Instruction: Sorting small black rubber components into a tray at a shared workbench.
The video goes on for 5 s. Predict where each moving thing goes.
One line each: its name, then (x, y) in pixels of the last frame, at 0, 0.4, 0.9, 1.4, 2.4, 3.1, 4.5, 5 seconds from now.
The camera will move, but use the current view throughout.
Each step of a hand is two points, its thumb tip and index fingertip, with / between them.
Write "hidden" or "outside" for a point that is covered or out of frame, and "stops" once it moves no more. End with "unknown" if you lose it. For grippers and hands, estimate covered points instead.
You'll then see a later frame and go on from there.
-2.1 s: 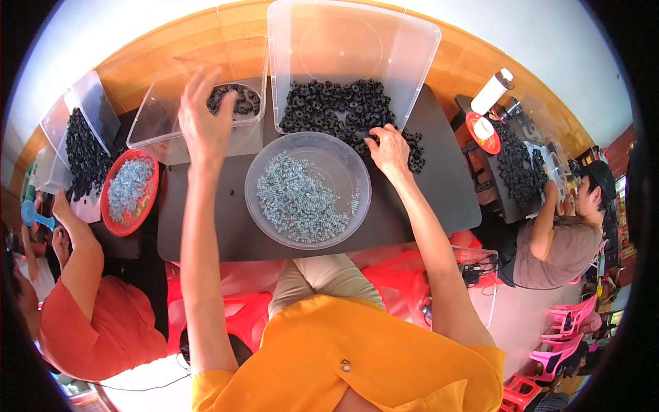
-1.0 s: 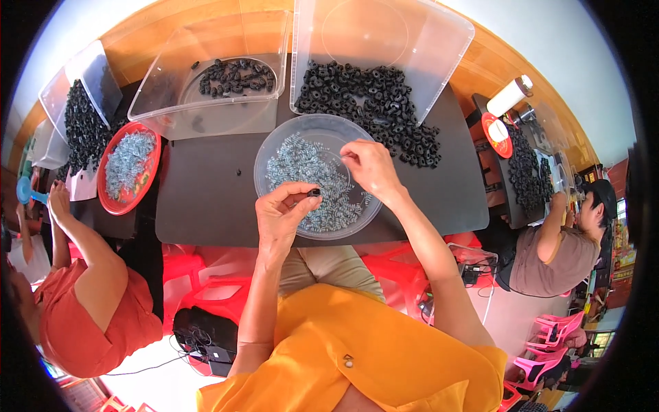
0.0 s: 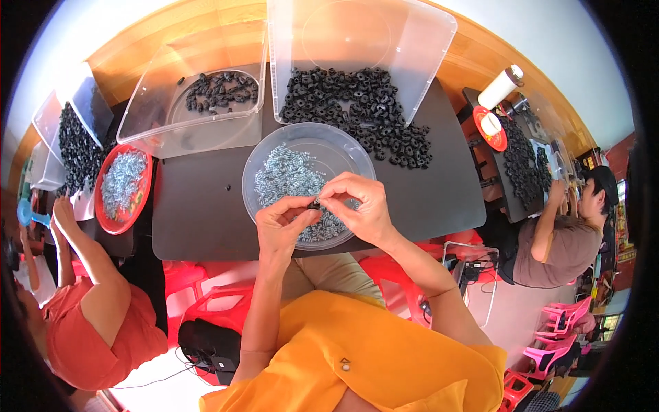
black ring-shaped clip half: (314, 205) (315, 204) (313, 205) (313, 203) (317, 214) (319, 215) hidden (210, 70)
black ring-shaped clip half: hidden hidden hidden hidden (327, 210) (323, 213) hidden (212, 71)
left hand: (313, 212)/(312, 199) (314, 211)/(313, 197) (313, 213)/(312, 199) (314, 212)/(312, 197) (318, 220)/(317, 206) (319, 220)/(319, 208) (319, 209)/(318, 203) (213, 82)/(208, 73)
right hand: (325, 199)/(323, 195) (326, 200)/(325, 196) (361, 104)/(360, 104) (359, 95)/(356, 94) (336, 209)/(328, 202) (329, 211)/(324, 205) (324, 217)/(318, 199) (355, 192)/(359, 172)

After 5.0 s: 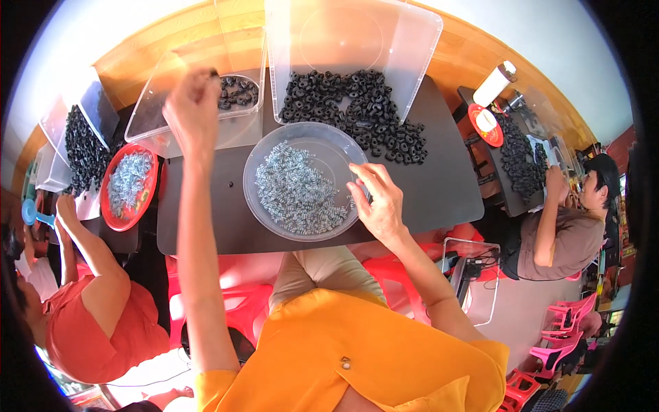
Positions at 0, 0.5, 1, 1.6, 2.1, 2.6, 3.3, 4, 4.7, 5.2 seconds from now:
black ring-shaped clip half: hidden hidden hidden (356, 108) (306, 194) (297, 196) (310, 199) (305, 199) (302, 197) (309, 202)
small metal spring: hidden hidden hidden hidden hidden (318, 159) (312, 194) hidden hidden hidden
black ring-shaped clip half: hidden hidden hidden hidden hidden hidden hidden hidden (338, 110) (346, 149)
left hand: (216, 84)/(211, 75) (268, 171)/(265, 159) (302, 199)/(301, 190) (302, 197)/(301, 188) (311, 204)/(307, 185) (301, 204)/(297, 186) (310, 206)/(308, 194) (303, 208)/(302, 196) (302, 203)/(301, 192) (308, 208)/(307, 197)
right hand: (350, 185)/(353, 166) (373, 132)/(372, 127) (358, 113)/(355, 111) (358, 107)/(355, 103) (317, 171)/(317, 167) (324, 161)/(323, 159) (321, 199)/(318, 192) (351, 94)/(350, 93) (345, 112)/(340, 107) (348, 148)/(334, 144)

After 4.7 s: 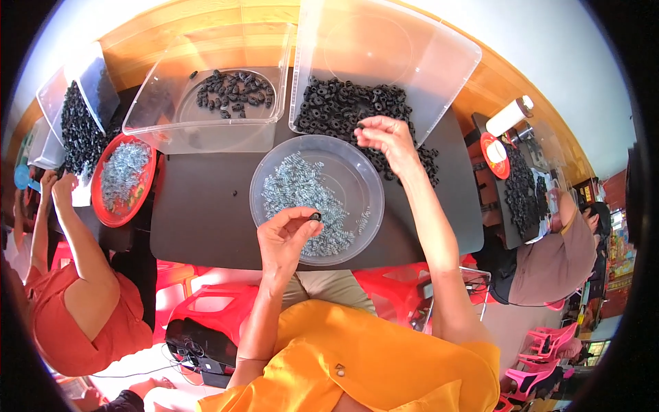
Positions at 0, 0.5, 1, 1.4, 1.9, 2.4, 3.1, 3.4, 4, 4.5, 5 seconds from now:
black ring-shaped clip half: (315, 216) (323, 224) (326, 231) (326, 231) (330, 232) (333, 229) (337, 228) (335, 224) hidden hidden hidden
black ring-shaped clip half: (360, 126) (366, 172) (343, 223) (338, 229) (336, 233) (336, 229) (340, 227) (339, 224) hidden hidden hidden
left hand: (315, 223)/(315, 211) (321, 229)/(321, 218) (323, 236)/(324, 224) (324, 237)/(325, 225) (329, 240)/(328, 228) (329, 233)/(329, 225) (334, 232)/(334, 225) (333, 228)/(333, 224) (334, 221)/(333, 218) (275, 136)/(276, 126) (296, 166)/(296, 149)
right hand: (367, 130)/(363, 123) (370, 171)/(354, 165) (348, 225)/(343, 220) (345, 229)/(337, 220) (344, 233)/(338, 225) (344, 228)/(343, 225) (348, 226)/(345, 222) (347, 224)/(345, 221) (339, 229)/(336, 213) (358, 228)/(366, 207) (394, 197)/(396, 194)

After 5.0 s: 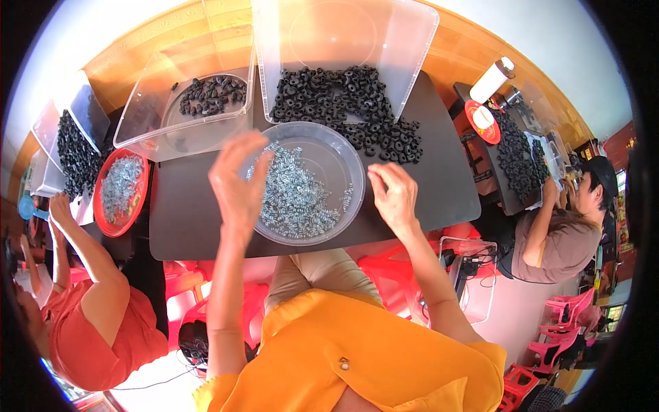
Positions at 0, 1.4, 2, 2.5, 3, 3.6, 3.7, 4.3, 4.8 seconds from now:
black ring-shaped clip half: hidden (290, 205) (287, 205) (286, 205) (300, 207) (305, 209) (304, 208) (297, 203) (299, 202)
left hand: (266, 153)/(262, 138) (292, 209)/(289, 199) (292, 211)/(286, 198) (291, 212)/(286, 197) (299, 213)/(294, 203) (304, 214)/(300, 204) (303, 214)/(300, 203) (298, 210)/(293, 199) (299, 209)/(294, 198)
right hand: (373, 172)/(374, 169) (328, 166)/(324, 161) (324, 168)/(321, 165) (321, 174)/(318, 171) (312, 203)/(309, 197) (311, 212)/(313, 203) (311, 210)/(313, 202) (355, 107)/(355, 105) (329, 170)/(319, 167)

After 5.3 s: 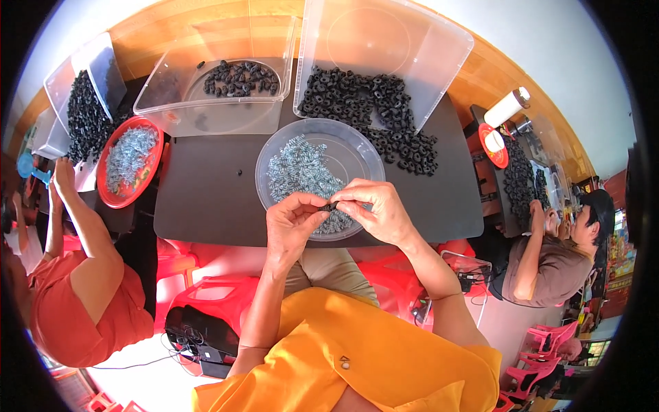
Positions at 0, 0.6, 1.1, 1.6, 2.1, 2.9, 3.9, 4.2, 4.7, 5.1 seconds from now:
black ring-shaped clip half: (325, 207) (333, 206) (335, 193) (331, 188) hidden hidden hidden hidden hidden hidden
black ring-shaped clip half: (333, 205) (336, 204) (338, 193) (333, 187) hidden hidden hidden hidden hidden hidden
black ring-shaped clip half: hidden hidden hidden hidden hidden hidden (316, 196) (316, 192) (321, 182) (325, 183)
left hand: (326, 214)/(322, 202) (330, 212)/(327, 205) (333, 200)/(329, 195) (330, 193)/(326, 189) (323, 185)/(319, 181) (314, 166)/(313, 152) (311, 199)/(317, 188) (314, 199)/(315, 185) (322, 189)/(326, 176) (332, 177)/(332, 172)
right hand: (341, 205)/(334, 199) (342, 205)/(338, 198) (340, 204)/(339, 186) (335, 202)/(335, 177) (326, 194)/(327, 171) (391, 158)/(394, 153) (345, 179)/(342, 171) stops

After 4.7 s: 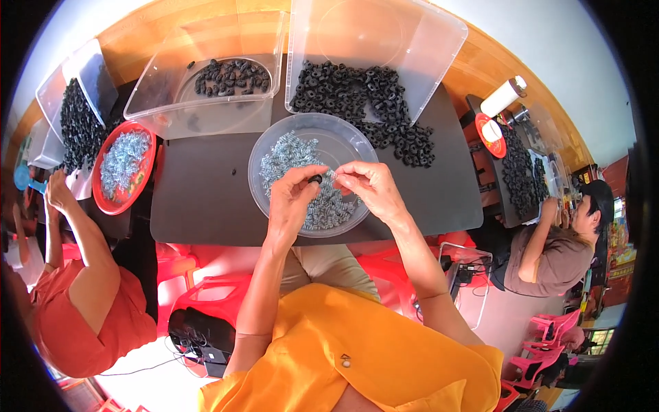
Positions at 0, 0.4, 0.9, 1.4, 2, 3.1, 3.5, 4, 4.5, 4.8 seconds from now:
black ring-shaped clip half: (315, 179) (319, 179) (325, 179) (335, 199) (336, 207) (324, 192) (323, 193) (323, 198) stops
small metal spring: (331, 174) (332, 170) (337, 180) (342, 197) hidden hidden hidden hidden hidden hidden
left hand: (317, 186)/(321, 173) (327, 173)/(326, 168) (330, 186)/(326, 174) (333, 205)/(334, 193) (335, 213)/(337, 202) (324, 198)/(325, 183) (324, 200)/(324, 186) (324, 206)/(321, 191) stops
right hand: (340, 176)/(335, 174) (339, 173)/(335, 171) (345, 180)/(345, 175) (350, 201)/(353, 197) (348, 207)/(352, 205) (377, 114)/(372, 111) (364, 153)/(356, 146) (342, 196)/(334, 188) (336, 198)/(328, 188) (336, 196)/(333, 191)

